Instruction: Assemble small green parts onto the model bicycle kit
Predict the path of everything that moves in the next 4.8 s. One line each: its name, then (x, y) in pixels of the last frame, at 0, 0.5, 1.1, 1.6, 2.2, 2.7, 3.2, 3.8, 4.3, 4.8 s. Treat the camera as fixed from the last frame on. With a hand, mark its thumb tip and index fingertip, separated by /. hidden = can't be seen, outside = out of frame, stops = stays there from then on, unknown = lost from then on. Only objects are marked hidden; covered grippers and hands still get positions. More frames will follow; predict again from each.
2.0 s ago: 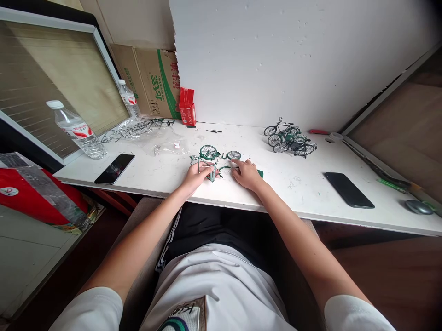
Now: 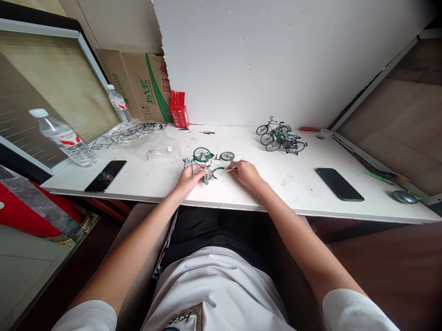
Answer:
partly assembled green model bicycle: (200, 165) (201, 166) (203, 167) (209, 170) stops
left hand: (210, 169)/(207, 168) (210, 169)/(207, 168) (213, 171)/(210, 171) (218, 174)/(218, 176) (217, 177)/(216, 179) stops
right hand: (233, 170)/(228, 170) (231, 169)/(230, 168) (221, 165)/(222, 168) (217, 169)/(216, 172) (215, 172)/(215, 174) (216, 174)/(215, 176) (215, 174)/(215, 175) (217, 172)/(214, 169) (224, 162)/(217, 168) (231, 167)/(228, 167)

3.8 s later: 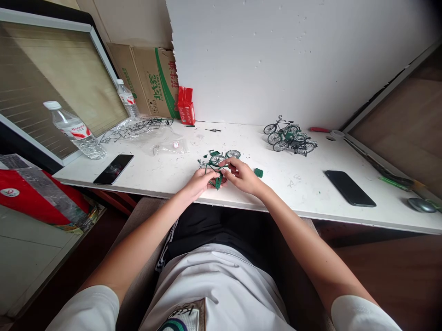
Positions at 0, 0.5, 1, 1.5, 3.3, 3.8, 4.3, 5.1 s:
left hand: (222, 173)/(221, 177) (221, 173)/(221, 176) (222, 174)/(220, 177) (213, 167)/(212, 169) (215, 168)/(214, 169) stops
right hand: (223, 170)/(220, 167) (230, 160)/(223, 166) (237, 166)/(234, 166) (224, 206)/(228, 215) unknown

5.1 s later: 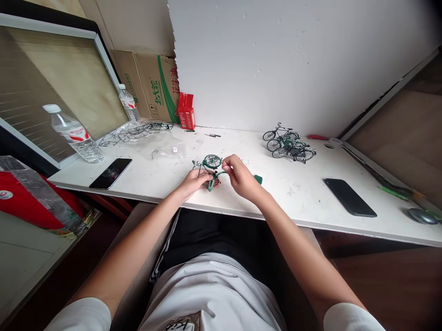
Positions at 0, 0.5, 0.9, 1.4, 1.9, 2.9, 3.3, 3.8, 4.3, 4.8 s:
right hand: (225, 167)/(223, 172) (219, 176)/(214, 178) (220, 176)/(214, 178) (219, 176)/(213, 177) (217, 177)/(212, 175) (218, 177)/(212, 175) (218, 177)/(213, 176) (218, 177)/(213, 176) (225, 175)/(220, 168) (238, 174)/(240, 173)

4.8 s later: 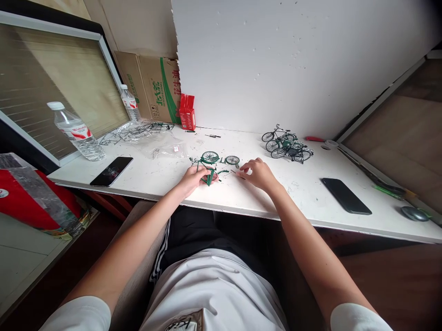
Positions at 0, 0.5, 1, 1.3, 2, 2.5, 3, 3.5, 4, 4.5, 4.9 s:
small black screwdriver: (236, 173) (240, 172) (228, 165) (219, 173) (221, 176) (222, 175) (224, 173) hidden hidden hidden (224, 173)
right hand: (238, 173)/(240, 173) (241, 172)/(242, 175) (230, 163)/(230, 163) (224, 172)/(220, 170) (221, 174)/(218, 173) (223, 173)/(220, 173) (227, 172)/(221, 171) (213, 186)/(211, 186) (217, 186)/(214, 187) (217, 185)/(216, 186) (225, 172)/(221, 173)

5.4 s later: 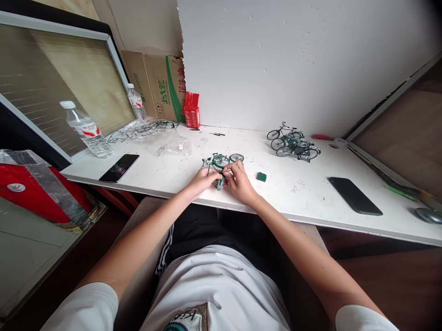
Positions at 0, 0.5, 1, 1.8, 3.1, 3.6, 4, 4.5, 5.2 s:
left hand: (224, 175)/(220, 178) (224, 176)/(222, 178) (224, 174)/(220, 178) (223, 175)/(219, 178) (220, 169)/(218, 171) (220, 170)/(218, 171) (221, 170)/(219, 171) stops
right hand: (226, 171)/(223, 172) (225, 177)/(222, 176) (224, 174)/(222, 176) (223, 173)/(224, 173) (235, 166)/(232, 166) (233, 168)/(228, 170) (231, 168)/(227, 170) (230, 169)/(225, 172) (230, 172)/(220, 174)

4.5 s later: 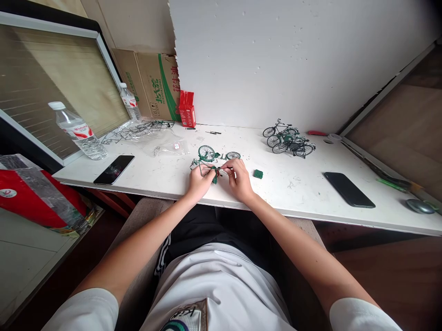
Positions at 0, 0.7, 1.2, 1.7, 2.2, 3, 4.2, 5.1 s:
right hand: (226, 167)/(222, 170) (226, 170)/(217, 173) (223, 171)/(218, 171) (219, 171)/(217, 169) (220, 171)/(219, 171) (223, 171)/(216, 171) (231, 176)/(216, 173) (223, 169)/(222, 164)

